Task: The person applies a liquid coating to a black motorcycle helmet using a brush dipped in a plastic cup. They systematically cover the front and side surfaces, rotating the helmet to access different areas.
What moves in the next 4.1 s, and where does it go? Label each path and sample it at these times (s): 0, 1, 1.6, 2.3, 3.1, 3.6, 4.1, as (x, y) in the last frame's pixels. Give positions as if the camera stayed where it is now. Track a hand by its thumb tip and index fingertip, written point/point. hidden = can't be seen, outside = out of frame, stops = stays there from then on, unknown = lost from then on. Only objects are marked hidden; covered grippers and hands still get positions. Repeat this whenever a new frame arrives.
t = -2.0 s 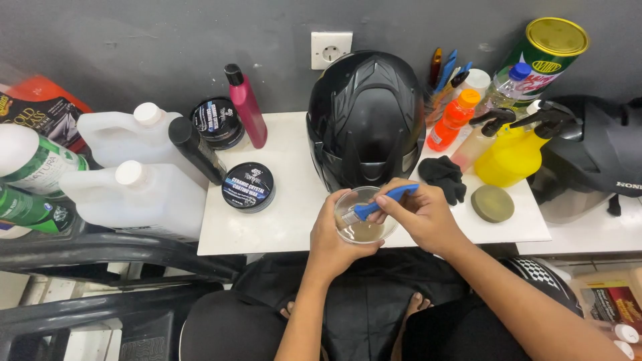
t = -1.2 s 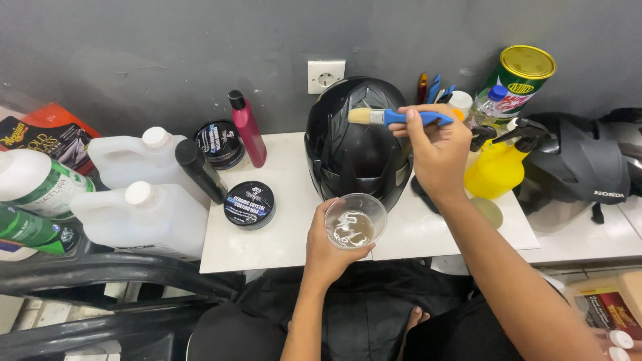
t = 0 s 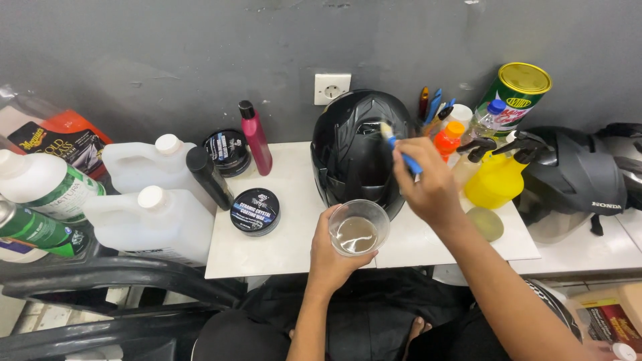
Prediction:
blue-handled paintbrush: (400, 149) (393, 153) (378, 166) (375, 170) (385, 167) (395, 176) (427, 150)
right hand: (393, 152)/(393, 149) (401, 155)/(396, 155) (377, 172)/(375, 169) (373, 175)/(372, 172) (387, 170)/(385, 167) (385, 177)/(385, 172) (436, 144)/(428, 145)

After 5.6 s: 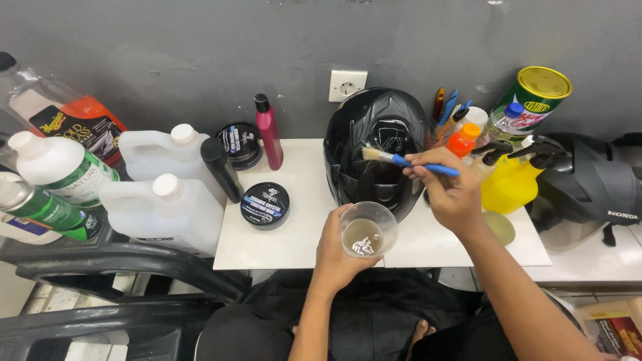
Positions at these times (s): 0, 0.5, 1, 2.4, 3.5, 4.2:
blue-handled paintbrush: (409, 162) (413, 182) (414, 169) (409, 184) (434, 179) (432, 180)
right hand: (418, 164)/(413, 167) (416, 182)/(413, 186) (420, 174)/(415, 175) (414, 190)/(410, 193) (433, 188)/(431, 188) (433, 188)/(432, 190)

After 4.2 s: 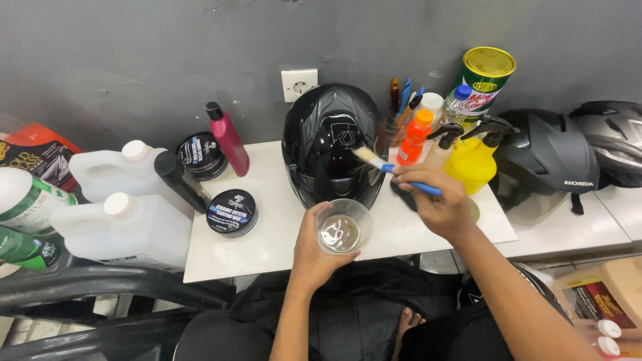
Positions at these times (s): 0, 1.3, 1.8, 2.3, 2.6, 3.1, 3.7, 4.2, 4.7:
blue-handled paintbrush: (397, 171) (400, 170) (405, 162) (388, 193) (408, 160) (393, 181) (375, 199) (395, 177) (389, 185)
right hand: (399, 179)/(398, 181) (401, 178)/(398, 180) (408, 168)/(406, 169) (390, 194)/(389, 198) (413, 167)/(409, 169) (397, 182)/(394, 185) (378, 205)/(373, 207) (390, 189)/(390, 186) (392, 187)/(389, 189)

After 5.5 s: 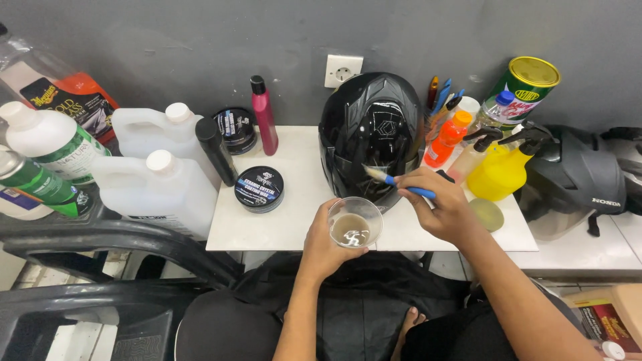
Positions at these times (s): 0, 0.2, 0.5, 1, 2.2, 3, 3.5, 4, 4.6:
blue-handled paintbrush: (399, 183) (389, 180) (383, 192) (376, 189) (397, 168) (387, 182) (384, 180) (372, 209) (371, 223)
clear plastic cup: (354, 223) (353, 222) (353, 223) (353, 224) (354, 226) (350, 224) (336, 221) (320, 216) (319, 215)
left hand: (370, 252)/(341, 201) (368, 252)/(339, 201) (368, 253)/(339, 201) (370, 252)/(340, 202) (369, 255)/(341, 202) (365, 253)/(337, 202) (350, 247)/(318, 201) (337, 242)/(301, 198) (336, 242)/(299, 198)
right hand: (397, 187)/(392, 188) (391, 189)/(387, 192) (384, 195)/(380, 199) (376, 199)/(371, 201) (398, 177)/(396, 178) (389, 192)/(383, 194) (385, 193)/(380, 193) (374, 216)/(369, 217) (382, 233)/(372, 233)

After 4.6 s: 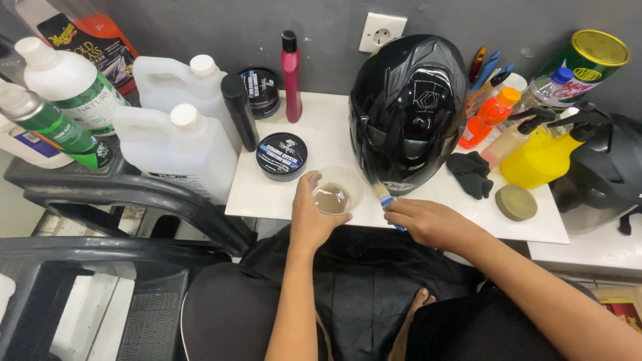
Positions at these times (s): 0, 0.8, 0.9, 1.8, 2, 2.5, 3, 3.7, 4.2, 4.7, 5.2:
blue-handled paintbrush: (388, 205) (393, 195) (392, 184) (398, 206) (403, 203) (400, 205) (402, 211) (406, 204) (419, 192) (411, 178) (428, 179)
right hand: (399, 216)/(387, 215) (406, 202)/(391, 207) (414, 197)/(393, 204) (413, 215)/(399, 219) (416, 211)/(402, 213) (416, 209)/(403, 214) (416, 220)/(400, 223) (418, 214)/(406, 215) (420, 202)/(413, 206) (410, 185)/(406, 189) (431, 187)/(425, 191)

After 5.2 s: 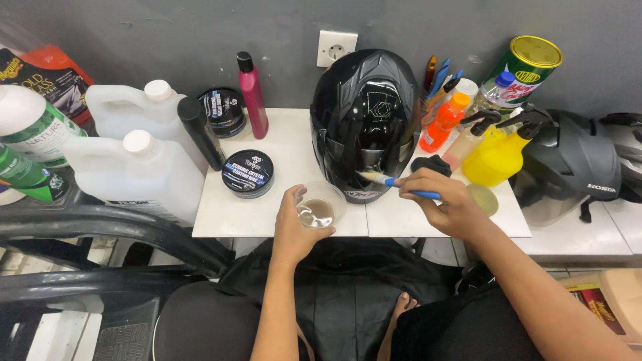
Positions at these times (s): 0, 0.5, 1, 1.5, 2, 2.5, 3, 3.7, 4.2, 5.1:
blue-handled paintbrush: (399, 185) (393, 198) (414, 182) (429, 167) (373, 213) (371, 215) (380, 208) (396, 184) (392, 193) (408, 176)
right hand: (403, 192)/(397, 196) (393, 205)/(389, 212) (409, 186)/(409, 187) (425, 176)/(424, 175) (379, 220)/(375, 223) (376, 225)/(368, 226) (376, 209)/(372, 210) (392, 188)/(391, 188) (388, 193)/(387, 193) (401, 175)/(401, 177)

